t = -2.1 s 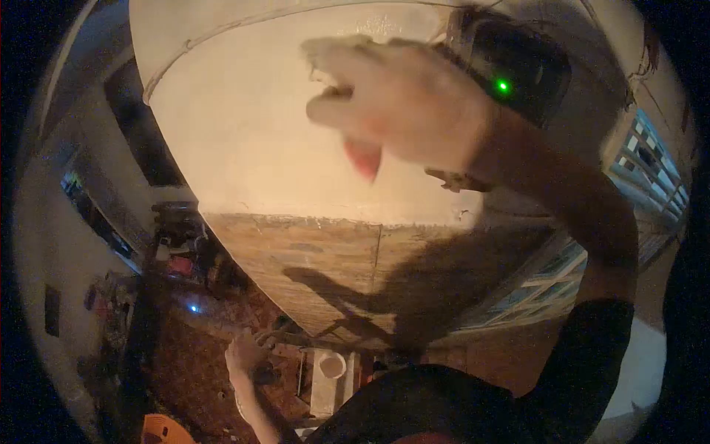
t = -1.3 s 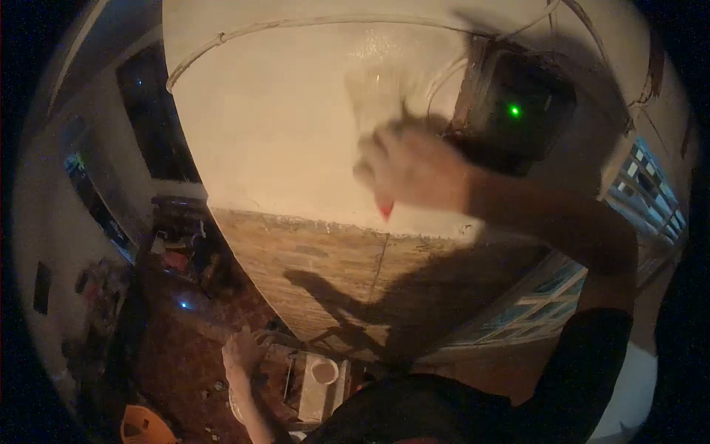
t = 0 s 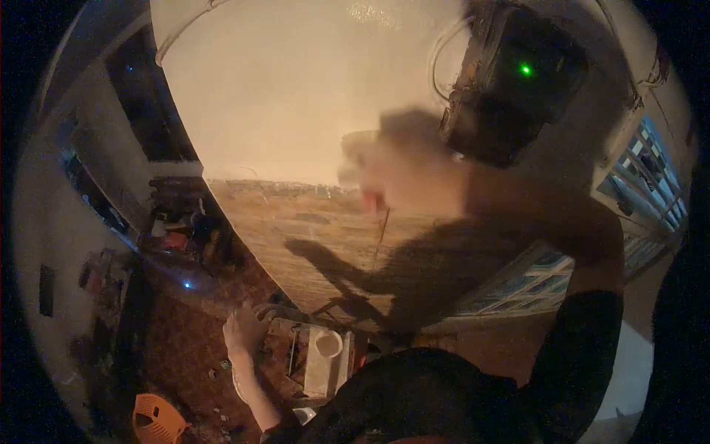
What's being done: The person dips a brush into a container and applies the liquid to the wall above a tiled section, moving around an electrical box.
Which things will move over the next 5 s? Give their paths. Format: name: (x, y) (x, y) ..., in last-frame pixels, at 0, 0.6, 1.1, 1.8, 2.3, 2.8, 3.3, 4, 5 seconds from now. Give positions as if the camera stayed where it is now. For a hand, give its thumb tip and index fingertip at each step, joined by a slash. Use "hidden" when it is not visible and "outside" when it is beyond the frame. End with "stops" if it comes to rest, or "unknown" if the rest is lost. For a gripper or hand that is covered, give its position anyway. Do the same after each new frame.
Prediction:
wide paintbrush with red-tipped handle: (365, 166) (374, 189) (389, 272) (388, 279) (362, 288) (333, 289) (344, 178) (348, 210) (339, 152)
left hand: (273, 314)/(254, 309) (272, 314)/(252, 309) (268, 312)/(248, 307) (279, 320)/(263, 303) (281, 311)/(271, 300) (281, 312)/(271, 305) (276, 318)/(270, 308) (272, 313)/(266, 306) (278, 315)/(261, 303)
right hand: (363, 187)/(369, 180) (371, 227)/(375, 210) (390, 270)/(390, 265) (403, 289)/(404, 282) (393, 302)/(375, 285) (345, 300)/(330, 299) (337, 197)/(336, 207) (336, 221)/(335, 226) (339, 168)/(338, 175)

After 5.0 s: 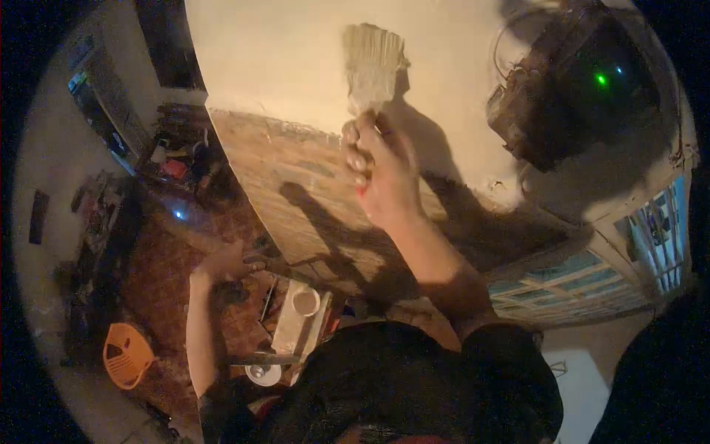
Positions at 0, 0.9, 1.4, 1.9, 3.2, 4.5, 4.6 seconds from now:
wide paintbrush with red-tipped handle: (368, 100) (375, 142) (356, 192) (375, 186) (338, 227) (339, 284) (341, 287)
right hand: (365, 118)/(360, 126) (365, 151)/(350, 150) (345, 197)/(345, 205) (366, 185)/(361, 193) (348, 233)/(319, 235) (347, 283)/(332, 288) (347, 284)/(337, 289)

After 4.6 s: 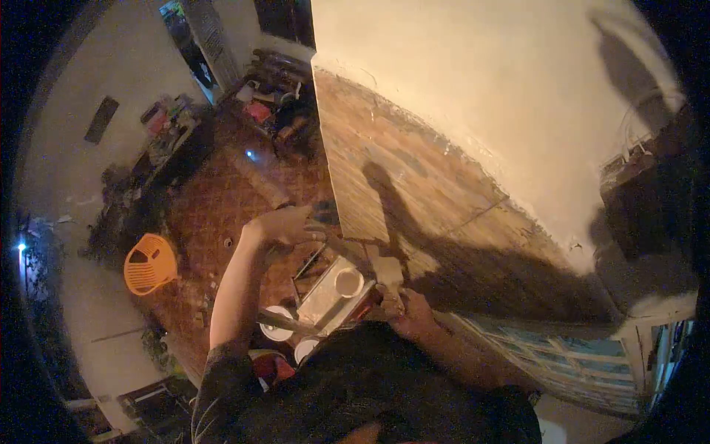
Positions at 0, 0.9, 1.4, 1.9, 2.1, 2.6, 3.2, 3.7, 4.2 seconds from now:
wide paintbrush with red-tipped handle: (392, 286) (373, 292) (370, 295) (352, 293) (352, 296) (350, 288) (347, 285) (354, 291) (351, 282)
left hand: (315, 241)/(315, 218) (312, 245)/(317, 231) (317, 236)/(308, 219) (314, 236)/(308, 216) (314, 235)/(306, 221) (316, 236)/(306, 219) (312, 235)/(314, 222) (321, 227)/(318, 213) (334, 263)/(328, 261)
right hand: (399, 286)/(388, 288) (376, 288)/(370, 290) (370, 298)/(363, 305) (353, 295)/(351, 299) (354, 297)/(352, 299) (350, 286)/(349, 286) (350, 283)/(347, 288) (353, 287)/(351, 291) (361, 288)/(357, 291)

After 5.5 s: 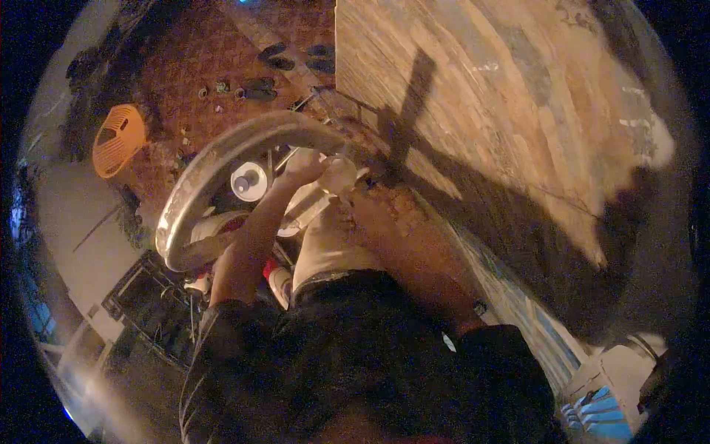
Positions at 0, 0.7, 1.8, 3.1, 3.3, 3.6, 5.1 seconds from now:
wide paintbrush with red-tipped handle: (342, 189) (389, 221) hidden hidden hidden hidden hidden
left hand: (333, 162)/(322, 150) (306, 224)/(304, 213) (256, 166)/(239, 121) (258, 160)/(234, 127) (257, 161)/(232, 126) (256, 168)/(225, 131) (255, 156)/(242, 122)
right hand: (342, 209)/(345, 198) (384, 208)/(372, 206) unknown

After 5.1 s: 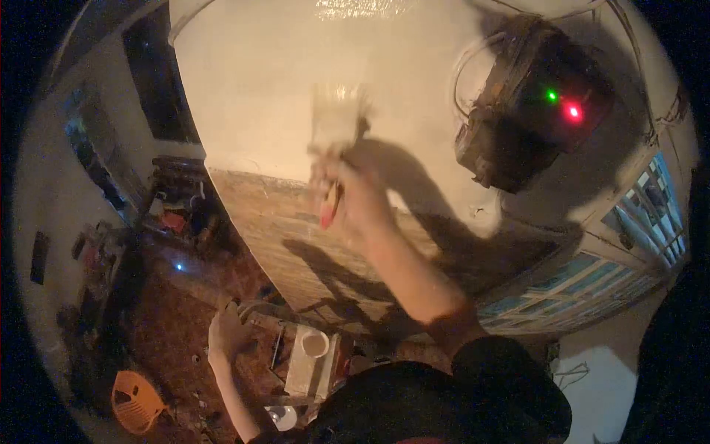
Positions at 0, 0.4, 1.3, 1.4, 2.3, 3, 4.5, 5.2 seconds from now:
wide paintbrush with red-tipped handle: (335, 144) (344, 79) (331, 176) (326, 206) (337, 104) (305, 217) (324, 238) (326, 237)
right hand: (324, 157)/(311, 152) (329, 82)/(322, 82) (320, 186)/(322, 188) (319, 206)/(321, 208) (315, 113)/(314, 134) (314, 227)/(304, 231) (334, 244)/(323, 249) (318, 248)/(311, 252)

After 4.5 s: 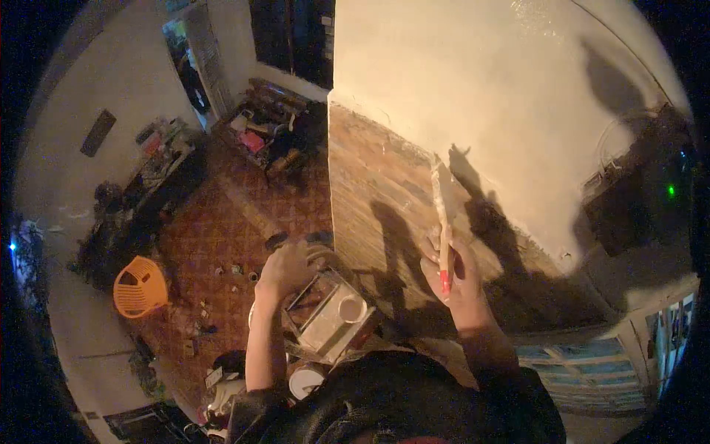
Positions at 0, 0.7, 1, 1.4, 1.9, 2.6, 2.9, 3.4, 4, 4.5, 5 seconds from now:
wide paintbrush with red-tipped handle: (443, 220) (446, 219) (438, 219) (433, 220) (439, 219) (431, 214) (424, 214) (454, 99) (483, 72) (487, 93) (491, 112)
left hand: (322, 260)/(306, 253) (324, 260)/(313, 252) (322, 259)/(310, 253) (321, 259)/(308, 254) (322, 262)/(312, 252) (322, 260)/(307, 252) (320, 261)/(312, 254) (326, 263)/(327, 249) (317, 263)/(312, 248) (313, 261)/(313, 247) (319, 262)/(308, 252)
right hand: (451, 230)/(437, 229) (435, 227)/(422, 227) (414, 251)/(412, 239) (411, 257)/(412, 245) (416, 246)/(417, 236) (407, 246)/(407, 237) (401, 241)/(401, 232) (424, 123)/(417, 121) (467, 103)/(465, 124) (490, 61)/(485, 62) (468, 100)/(465, 114)

